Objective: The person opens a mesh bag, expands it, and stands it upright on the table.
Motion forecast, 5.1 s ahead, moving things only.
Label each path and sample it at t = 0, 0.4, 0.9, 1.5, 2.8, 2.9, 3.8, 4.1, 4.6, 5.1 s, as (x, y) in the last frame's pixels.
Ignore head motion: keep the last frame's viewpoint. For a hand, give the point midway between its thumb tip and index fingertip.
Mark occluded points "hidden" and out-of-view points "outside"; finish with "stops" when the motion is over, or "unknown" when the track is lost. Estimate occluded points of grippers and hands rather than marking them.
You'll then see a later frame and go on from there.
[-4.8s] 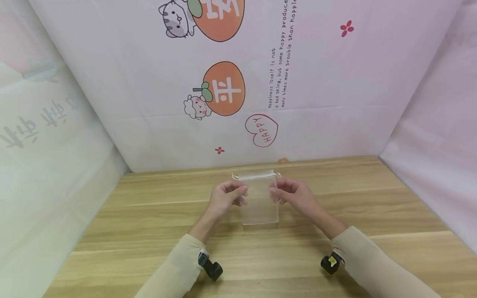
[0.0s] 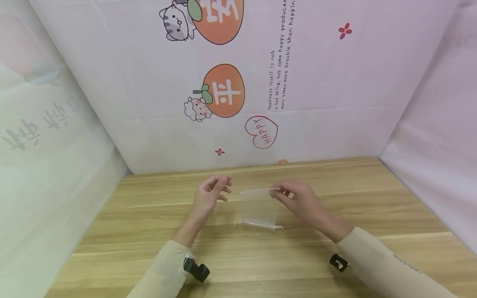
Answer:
left hand: (235, 180) (242, 186) (247, 191) (246, 190) (248, 191) (248, 190) (249, 192) (251, 191) stops

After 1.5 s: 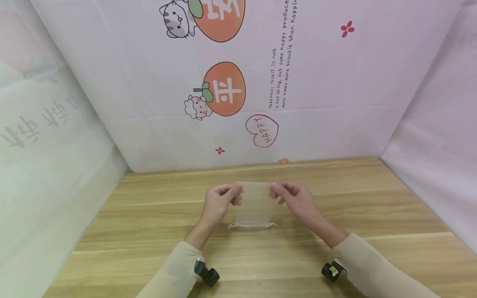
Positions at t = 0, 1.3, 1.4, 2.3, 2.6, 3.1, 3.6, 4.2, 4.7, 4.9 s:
translucent white mesh drawstring bag: (253, 205) (254, 206) (254, 206) (256, 209) (258, 210) stops
left hand: (247, 189) (248, 190) (248, 190) (249, 191) (252, 190) (255, 192) stops

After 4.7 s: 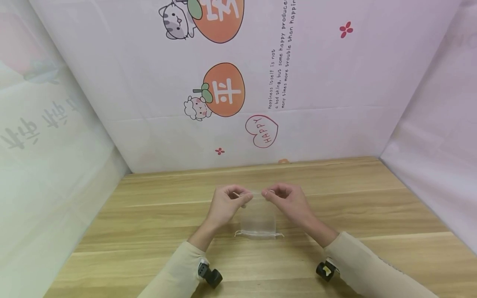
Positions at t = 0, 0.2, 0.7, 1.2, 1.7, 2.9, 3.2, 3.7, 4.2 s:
translucent white mesh drawstring bag: (258, 214) (258, 214) (258, 215) (258, 215) (259, 214) (255, 206) (256, 207) (252, 205) (253, 203)

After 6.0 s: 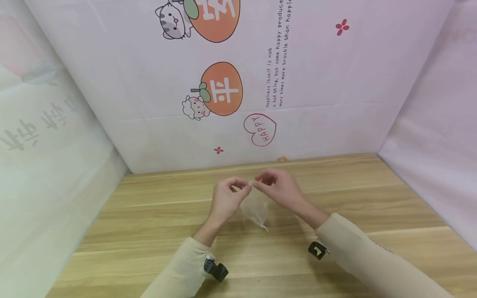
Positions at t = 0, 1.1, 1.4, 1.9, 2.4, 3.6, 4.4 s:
translucent white mesh drawstring bag: (255, 204) (253, 208) (250, 208) (252, 201) (249, 193) (252, 191) (252, 191)
right hand: (259, 183) (261, 187) (262, 189) (262, 183) (264, 187) stops

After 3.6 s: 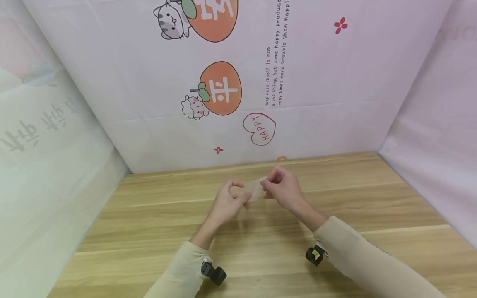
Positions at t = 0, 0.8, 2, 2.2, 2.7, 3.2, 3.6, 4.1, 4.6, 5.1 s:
right hand: (269, 183) (267, 186) (268, 186) (266, 187) (266, 186) (266, 190) (268, 192) (259, 191) stops

